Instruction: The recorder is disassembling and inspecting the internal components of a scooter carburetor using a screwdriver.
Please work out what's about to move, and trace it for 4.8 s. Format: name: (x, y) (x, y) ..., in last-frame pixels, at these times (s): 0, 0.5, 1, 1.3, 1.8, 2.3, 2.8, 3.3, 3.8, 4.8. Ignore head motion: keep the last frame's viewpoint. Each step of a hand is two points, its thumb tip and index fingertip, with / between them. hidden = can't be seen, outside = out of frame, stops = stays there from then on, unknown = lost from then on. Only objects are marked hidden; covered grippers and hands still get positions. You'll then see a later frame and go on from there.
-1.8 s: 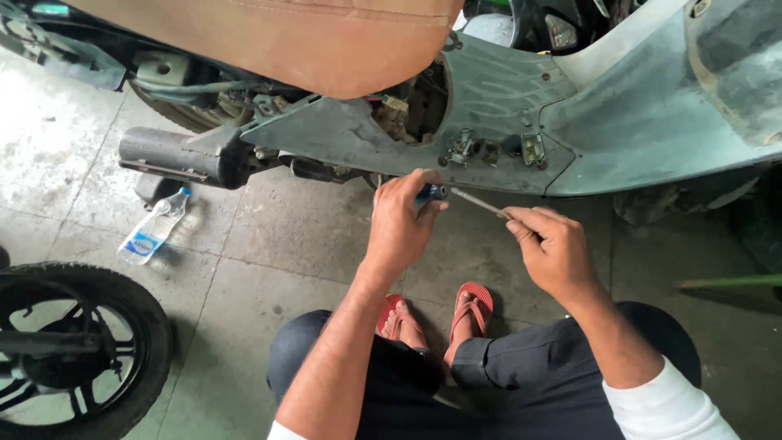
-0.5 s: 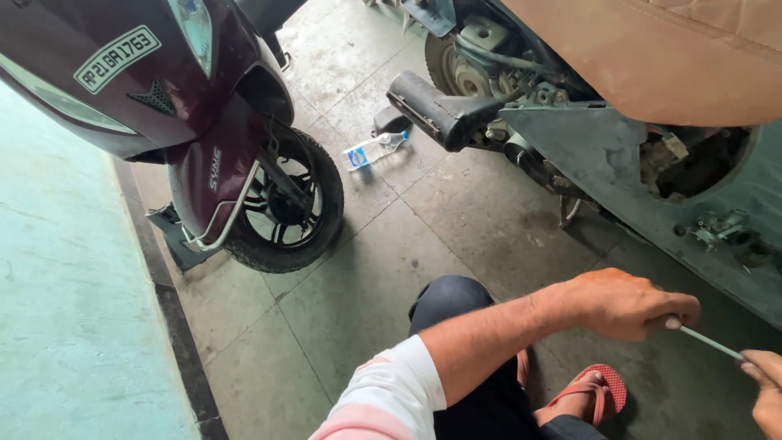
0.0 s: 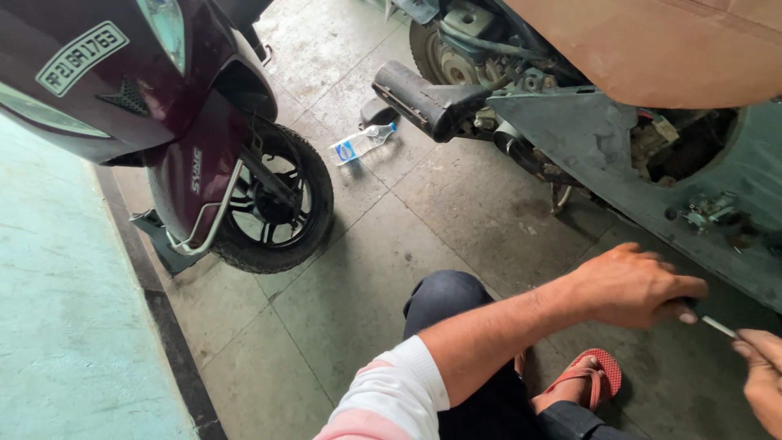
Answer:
blue-handled flathead screwdriver: (716, 325) (714, 298) (714, 297) (719, 316) (777, 312) outside (768, 316) (569, 315) stops
grey metal carburetor body: (709, 211) (709, 211) (709, 211) (709, 211) (709, 211) (678, 197) (648, 186) (560, 180) (560, 180) (565, 183)
left hand: (692, 326)/(701, 295) (672, 291)/(696, 260) (673, 287)/(689, 262) (693, 311)/(701, 290) (707, 222)/(685, 196) (705, 207)/(658, 185) (622, 149)/(670, 166) (523, 148)/(571, 156) (526, 150)/(569, 157) (531, 153)/(572, 160)
right hand: (746, 344)/(742, 344) (750, 327)/(744, 310) (739, 325)/(739, 307) (718, 324)/(721, 318) (755, 316)/outside outside (781, 360)/(775, 334) (568, 353)/(575, 311) (579, 354)/(573, 309) (578, 354)/(570, 310)

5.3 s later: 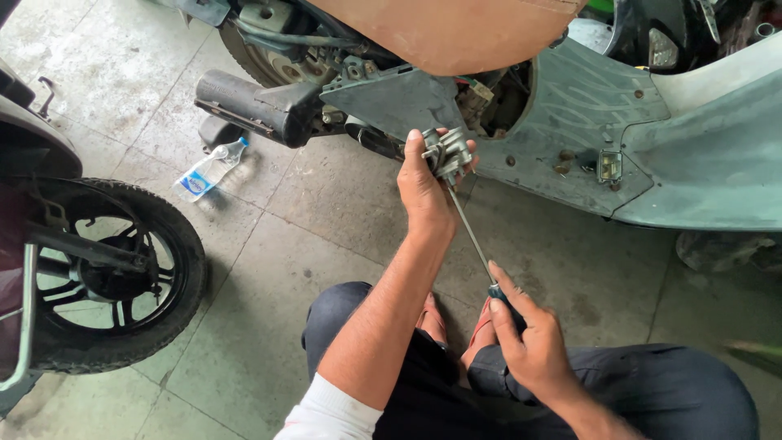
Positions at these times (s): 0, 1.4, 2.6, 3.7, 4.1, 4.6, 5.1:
blue-handled flathead screwdriver: (487, 271) (521, 251) (567, 226) (576, 228) (572, 227) (576, 236) (574, 235)
grey metal carburetor body: (446, 154) (506, 180) (520, 190) (519, 199) stops
left hand: (411, 134)/(444, 135) (475, 160)/(499, 158) (496, 181)/(509, 170) (497, 188)/(505, 189) (498, 194)/(513, 178) stops
right hand: (496, 306)/(491, 266) (520, 265)/(512, 261) (553, 201)/(558, 199) (558, 209)/(561, 206) (555, 215)/(558, 209) stops

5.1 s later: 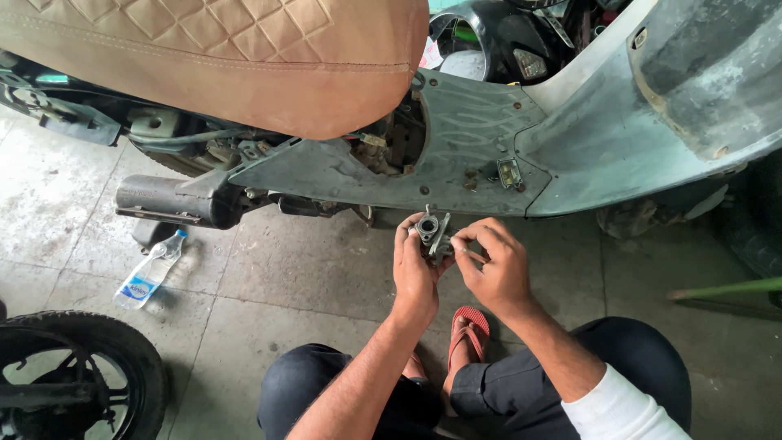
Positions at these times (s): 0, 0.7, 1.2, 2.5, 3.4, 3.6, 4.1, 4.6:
blue-handled flathead screwdriver: (477, 254) (481, 257) (481, 252) (521, 284) (607, 328) (612, 333) (602, 327) (594, 316)
tiny thin pilot jet: hidden hidden hidden (473, 247) (548, 294) (556, 301) (546, 296) (541, 288)
left hand: (413, 233)/(425, 217) (413, 230)/(425, 214) (411, 229)/(423, 214) (395, 219)/(419, 206) stops
right hand: (456, 241)/(462, 235) (460, 240)/(461, 234) (460, 242)/(462, 231) (475, 252)/(482, 246) (533, 283)/(549, 280) (541, 288)/(555, 286) (535, 290)/(546, 281) (528, 285)/(538, 275)

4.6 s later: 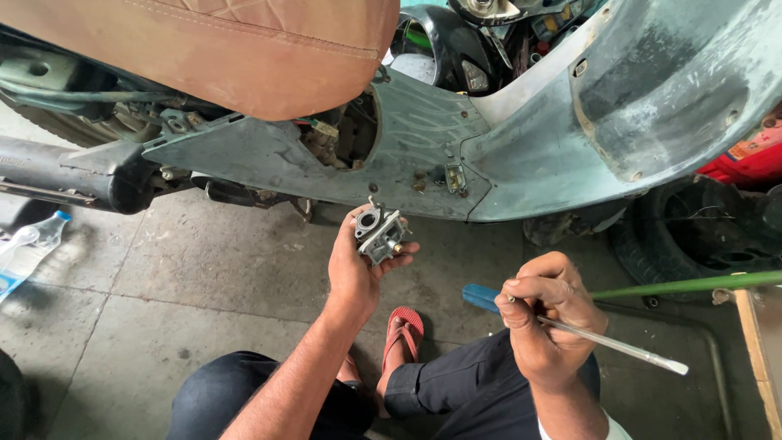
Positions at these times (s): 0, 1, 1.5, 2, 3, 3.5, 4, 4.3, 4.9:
blue-handled flathead screwdriver: (560, 325) (445, 193) (431, 192) (423, 196) (416, 199) (412, 184) (485, 231) (433, 287) (414, 315)
grey metal carburetor body: (381, 233) (385, 236) (357, 223) (352, 222) (352, 219) (352, 218) (347, 215) (339, 214) (329, 214)
brass main jet tube: (397, 248) (388, 249) (365, 233) (361, 231) (360, 228) (362, 229) (359, 230) (359, 235) (350, 237)
left hand: (353, 219)/(379, 208) (363, 220)/(404, 208) (331, 212)/(366, 196) (328, 210)/(362, 195) (328, 208)/(362, 193) (327, 208)/(361, 193) (319, 201)/(354, 197) (306, 194)/(335, 187) (296, 191)/(325, 183)
right hand: (498, 294)/(509, 284) (432, 205)/(434, 198) (427, 199)/(428, 194) (421, 200)/(423, 192) (420, 203)/(421, 198) (412, 188)/(415, 187) (485, 192)/(484, 184) (446, 303)/(435, 271) (435, 340)/(415, 305)

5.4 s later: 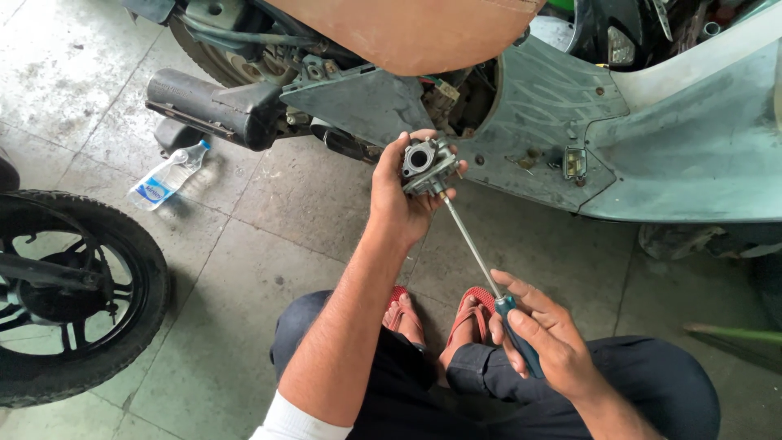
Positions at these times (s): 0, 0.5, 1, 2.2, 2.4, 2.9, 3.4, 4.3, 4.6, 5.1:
blue-handled flathead screwdriver: (494, 286) (496, 287) (495, 279) (519, 223) (522, 220) (519, 218) (518, 219) (537, 226) (536, 240) (536, 252)
grey metal carburetor body: (428, 166) (437, 169) (440, 167) (473, 191) (473, 192) (475, 193) (476, 193) (488, 197) (492, 199) (493, 206)
brass main jet tube: (442, 194) (450, 197) (452, 199) (489, 216) (489, 217) (489, 216) (491, 217) hidden hidden hidden
left hand: (402, 136)/(432, 133) (415, 138)/(441, 140) (417, 138)/(443, 140) (446, 166)/(471, 161) (448, 169)/(470, 164) (450, 169)/(471, 165) (451, 171)/(473, 166) (458, 178)/(479, 174) (467, 181)/(487, 180) (467, 186)/(486, 184)
right hand: (516, 314)/(495, 274) (512, 313)/(496, 272) (504, 310)/(496, 267) (496, 219)/(486, 225) (491, 222)/(495, 216) (491, 219)/(486, 224) (497, 219)/(487, 225) (502, 229)/(502, 228) (509, 231)/(508, 241) (506, 237)/(506, 244)

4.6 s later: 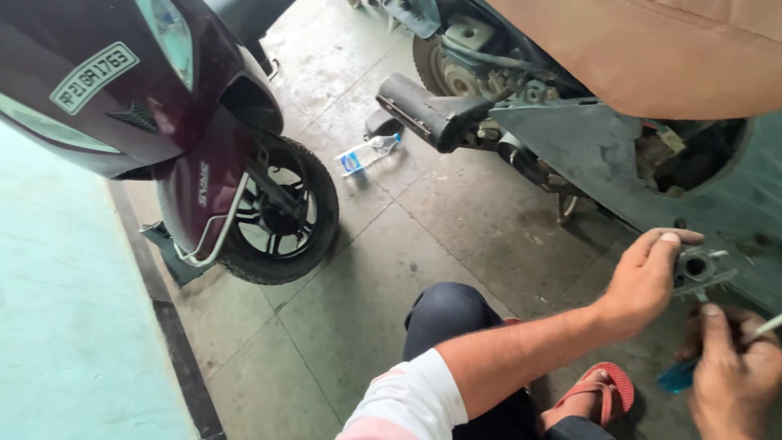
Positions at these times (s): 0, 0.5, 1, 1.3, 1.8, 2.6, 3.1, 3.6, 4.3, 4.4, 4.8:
blue-handled flathead screwdriver: (750, 336) (745, 350) (774, 330) (763, 330) (774, 326) outside outside outside outside outside outside
grey metal carburetor body: (700, 268) (699, 275) (693, 267) (691, 266) (693, 268) (677, 255) (685, 258) (691, 271) (704, 291) stops
brass main jet tube: hidden hidden hidden (703, 299) (705, 304) (721, 306) (752, 324) outside outside outside outside
left hand: (672, 238)/(700, 245) (670, 243)/(697, 249) (665, 234)/(697, 237) (662, 230)/(694, 234) (666, 232)/(700, 236) (646, 218)/(683, 221) (653, 212)/(720, 229) (674, 225)/(748, 232) (692, 243)/(762, 267) (689, 245)/(755, 266) (694, 246)/(762, 273)
right hand: (710, 312)/(703, 323) (705, 317)/(701, 324) (701, 309)/(715, 308) (716, 308)/(696, 313) (717, 311)/(698, 316) (714, 315)/(733, 316) (755, 338)/(775, 332) outside outside outside outside

